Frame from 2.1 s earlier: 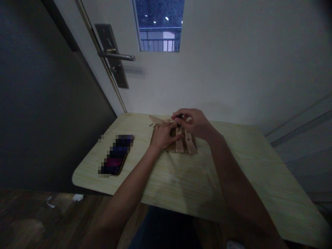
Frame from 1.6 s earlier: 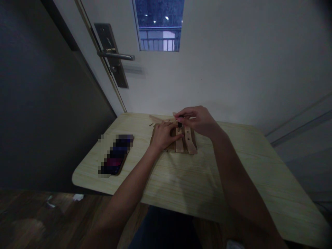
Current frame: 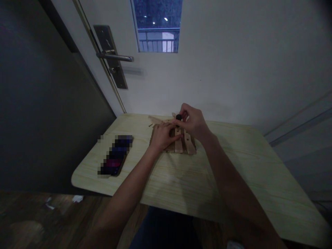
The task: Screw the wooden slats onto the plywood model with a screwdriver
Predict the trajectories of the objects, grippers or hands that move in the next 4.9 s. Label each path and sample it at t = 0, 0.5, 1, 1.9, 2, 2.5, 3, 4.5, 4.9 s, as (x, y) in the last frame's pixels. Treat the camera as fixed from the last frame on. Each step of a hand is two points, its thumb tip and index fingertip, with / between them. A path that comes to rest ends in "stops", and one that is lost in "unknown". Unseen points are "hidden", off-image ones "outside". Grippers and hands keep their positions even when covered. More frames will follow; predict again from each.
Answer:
right hand: (169, 120)/(181, 118) (177, 118)/(170, 117) (171, 119)/(179, 118) (173, 119)/(172, 115) (171, 120)/(174, 118) (173, 119)/(176, 116) (174, 120)/(174, 117) (167, 123)/(171, 120) (174, 123)/(171, 120)

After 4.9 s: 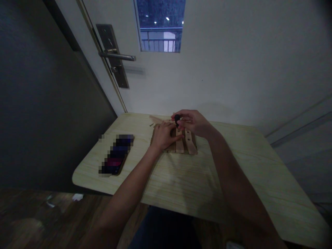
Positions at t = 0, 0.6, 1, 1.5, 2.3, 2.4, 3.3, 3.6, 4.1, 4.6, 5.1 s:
black stubby screwdriver: (177, 120) (181, 120) (177, 119) (179, 121) (177, 120) (180, 121) (181, 119) (180, 120) (185, 119) stops
right hand: (176, 123)/(172, 120) (170, 123)/(176, 118) (175, 122)/(170, 121) (169, 124)/(182, 121) (169, 120)/(172, 120) (167, 121)/(177, 122) (170, 121)/(181, 121) (177, 116)/(175, 115) (177, 116)/(189, 117) (180, 116)/(177, 115) (171, 118)/(188, 117)

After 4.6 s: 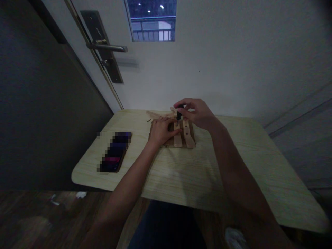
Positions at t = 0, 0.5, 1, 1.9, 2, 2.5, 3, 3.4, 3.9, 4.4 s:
left hand: (180, 130)/(176, 122) (180, 130)/(176, 122) (181, 130)/(176, 123) (175, 125)/(176, 122) (174, 125)/(176, 121) (174, 127)/(175, 120) (174, 127)/(176, 121) (173, 130)/(177, 120) stops
right hand: (177, 109)/(173, 109) (167, 112)/(185, 111) (176, 109)/(170, 107) (176, 108)/(170, 105) (175, 109)/(170, 106) (170, 110)/(174, 108) (176, 107)/(169, 106) (179, 106)/(172, 105) (178, 106)/(172, 106) (172, 110)/(172, 106)

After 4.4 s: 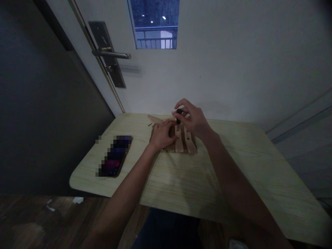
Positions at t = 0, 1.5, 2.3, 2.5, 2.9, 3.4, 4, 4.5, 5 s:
right hand: (173, 115)/(174, 111) (170, 117)/(174, 113) (173, 117)/(174, 115) (171, 115)/(180, 115) (177, 115)/(173, 114) (173, 116)/(179, 116) (181, 115)/(171, 114) (174, 117)/(185, 117) (176, 117)/(179, 115)

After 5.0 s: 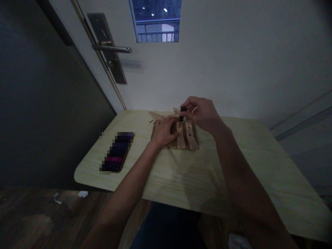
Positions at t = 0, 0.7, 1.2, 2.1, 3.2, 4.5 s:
right hand: (178, 113)/(181, 111) (181, 109)/(175, 106) (178, 111)/(177, 107) (174, 114)/(174, 110) (179, 112)/(175, 112) (178, 110)/(177, 111)

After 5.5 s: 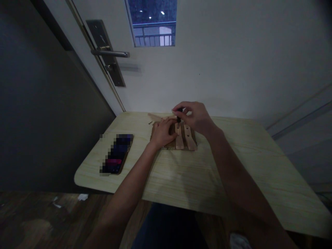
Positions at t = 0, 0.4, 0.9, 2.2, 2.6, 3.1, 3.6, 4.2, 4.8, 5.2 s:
right hand: (175, 113)/(173, 112) (173, 116)/(176, 113) (177, 112)/(175, 112) (176, 114)/(174, 109) (173, 115)/(177, 111) (174, 114)/(175, 112) (175, 116)/(172, 111) (169, 118)/(180, 115) (173, 117)/(176, 114) (172, 115)/(178, 113)

